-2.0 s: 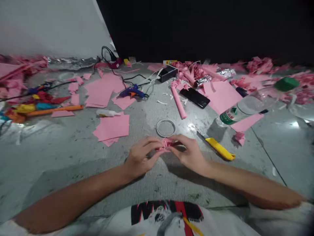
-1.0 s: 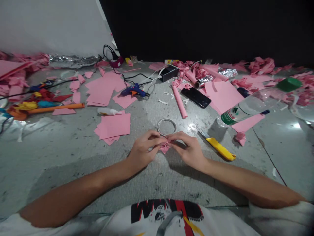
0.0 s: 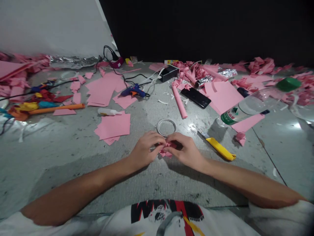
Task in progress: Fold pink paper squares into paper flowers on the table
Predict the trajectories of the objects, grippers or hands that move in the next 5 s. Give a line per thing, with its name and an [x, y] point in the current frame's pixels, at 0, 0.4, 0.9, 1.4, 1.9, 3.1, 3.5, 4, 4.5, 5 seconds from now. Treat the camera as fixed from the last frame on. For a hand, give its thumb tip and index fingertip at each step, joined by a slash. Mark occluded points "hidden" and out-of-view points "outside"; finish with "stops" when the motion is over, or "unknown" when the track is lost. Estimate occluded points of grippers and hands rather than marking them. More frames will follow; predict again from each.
pink paper flower: [166, 150] [166, 150] [165, 146] [165, 142] [165, 144] [164, 146] [163, 145] [162, 145] [163, 145] [163, 142]
left hand: [165, 144]/[167, 146] [164, 146]/[169, 147] [164, 142]/[166, 141] [161, 140]/[162, 137] [168, 148]/[170, 139] [167, 149]/[166, 144] [167, 149]/[164, 145] [166, 147]/[164, 144] [166, 146]/[164, 142] [166, 145]/[164, 140]
right hand: [165, 149]/[166, 144] [166, 147]/[166, 141] [171, 144]/[164, 139] [169, 142]/[167, 131] [169, 142]/[167, 135] [168, 144]/[165, 142] [169, 145]/[165, 146] [170, 146]/[167, 147] [171, 146]/[168, 147] [168, 144]/[166, 140]

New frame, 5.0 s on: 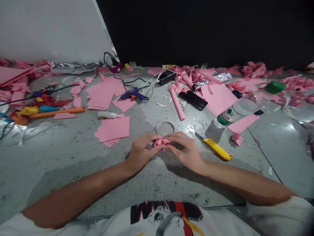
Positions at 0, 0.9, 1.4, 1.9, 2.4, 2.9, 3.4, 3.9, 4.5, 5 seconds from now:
pink paper flower: [162, 143] [163, 142] [164, 146] [165, 143] [164, 145] [166, 152] [169, 157] [168, 153] [168, 155] [166, 152]
left hand: [165, 146]/[163, 141] [156, 148]/[166, 134] [160, 149]/[167, 140] [161, 148]/[164, 139] [161, 149]/[165, 142] [166, 143]/[166, 143] [166, 154]/[164, 156] [166, 149]/[164, 152] [164, 150]/[163, 154] [163, 146]/[164, 149]
right hand: [167, 145]/[164, 141] [169, 141]/[166, 137] [169, 143]/[163, 140] [167, 141]/[166, 136] [166, 142]/[167, 140] [166, 145]/[166, 144] [163, 150]/[165, 147] [167, 146]/[167, 149] [166, 149]/[166, 151] [167, 155]/[163, 147]

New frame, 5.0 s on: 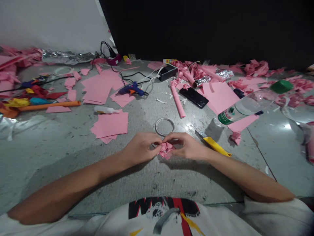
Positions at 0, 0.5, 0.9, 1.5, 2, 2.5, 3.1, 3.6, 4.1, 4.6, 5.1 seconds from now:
pink paper flower: [166, 150] [166, 147] [166, 146] [166, 138] [167, 139] [164, 137] [163, 138] [169, 128] [172, 129] [169, 136] [163, 129]
left hand: [163, 144]/[164, 147] [157, 150]/[169, 144] [162, 146]/[168, 141] [161, 141]/[159, 134] [162, 145]/[158, 139] [160, 144]/[156, 139] [160, 145]/[160, 132] [140, 144]/[139, 132] unknown
right hand: [166, 154]/[163, 145] [168, 144]/[167, 142] [168, 145]/[166, 139] [167, 152]/[171, 140] [169, 152]/[175, 132] [169, 145]/[168, 134] [169, 145]/[167, 136] [172, 137]/[173, 123] [179, 136]/[179, 124] [176, 142]/[176, 132] [174, 148]/[167, 145]

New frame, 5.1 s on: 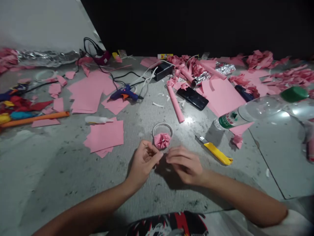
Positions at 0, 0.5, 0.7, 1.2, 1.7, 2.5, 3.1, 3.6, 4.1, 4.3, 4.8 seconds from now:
pink paper flower: [162, 141] [165, 142] [166, 145] [169, 153] [166, 155] [162, 150] [169, 146] [168, 148] [170, 157] [169, 160] [168, 165]
left hand: [161, 152]/[153, 152] [165, 143]/[164, 143] [164, 147]/[161, 152] [166, 155]/[168, 151] [163, 153]/[166, 148] [154, 144]/[163, 143] [159, 147]/[163, 140] [161, 152]/[164, 142] [169, 162]/[170, 151] [164, 154]/[167, 152] [168, 157]/[170, 161]
right hand: [174, 163]/[166, 165] [177, 146]/[171, 144] [183, 144]/[177, 144] [173, 162]/[172, 153] [175, 167]/[172, 159] [177, 160]/[168, 155] [178, 151]/[175, 143] [177, 152]/[173, 144] [176, 150]/[174, 151] [176, 152]/[172, 153] [174, 155]/[168, 158]

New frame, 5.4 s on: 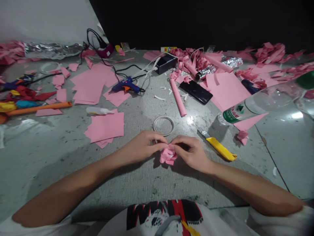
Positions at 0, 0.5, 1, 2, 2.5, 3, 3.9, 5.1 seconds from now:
pink paper flower: [168, 155] [167, 152] [167, 151] [167, 155] [167, 156] [166, 156] [165, 148] [171, 133]
left hand: [168, 145]/[170, 150] [169, 145]/[170, 152] [168, 145]/[170, 148] [170, 148]/[166, 146] [169, 150]/[168, 155] [168, 149]/[170, 154] [165, 137]/[164, 138] [164, 142]/[164, 127]
right hand: [170, 146]/[169, 148] [170, 146]/[168, 145] [169, 146]/[169, 147] [171, 152]/[171, 147] [170, 151]/[169, 152] [171, 148]/[170, 154] [172, 145]/[168, 137] [178, 137]/[174, 126]

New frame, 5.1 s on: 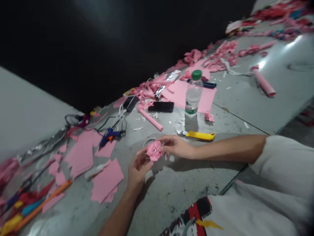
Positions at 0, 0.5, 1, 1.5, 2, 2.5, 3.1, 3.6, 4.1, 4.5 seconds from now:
pink paper flower: [155, 150] [153, 149] [152, 147] [153, 151] [158, 156] [160, 153] [138, 126] stops
pink paper square: [108, 180] [108, 180] [108, 180] [108, 180] [108, 180] [108, 180] [108, 180] [107, 178] [152, 152] [158, 157]
right hand: [158, 150]/[154, 144] [157, 154]/[154, 149] [158, 153]/[152, 146] [160, 150]/[155, 144] [160, 160]/[158, 155] [160, 155]/[158, 155] [160, 151]/[157, 152] [160, 152]/[157, 154] [155, 161]/[149, 146] [157, 156]/[153, 151]

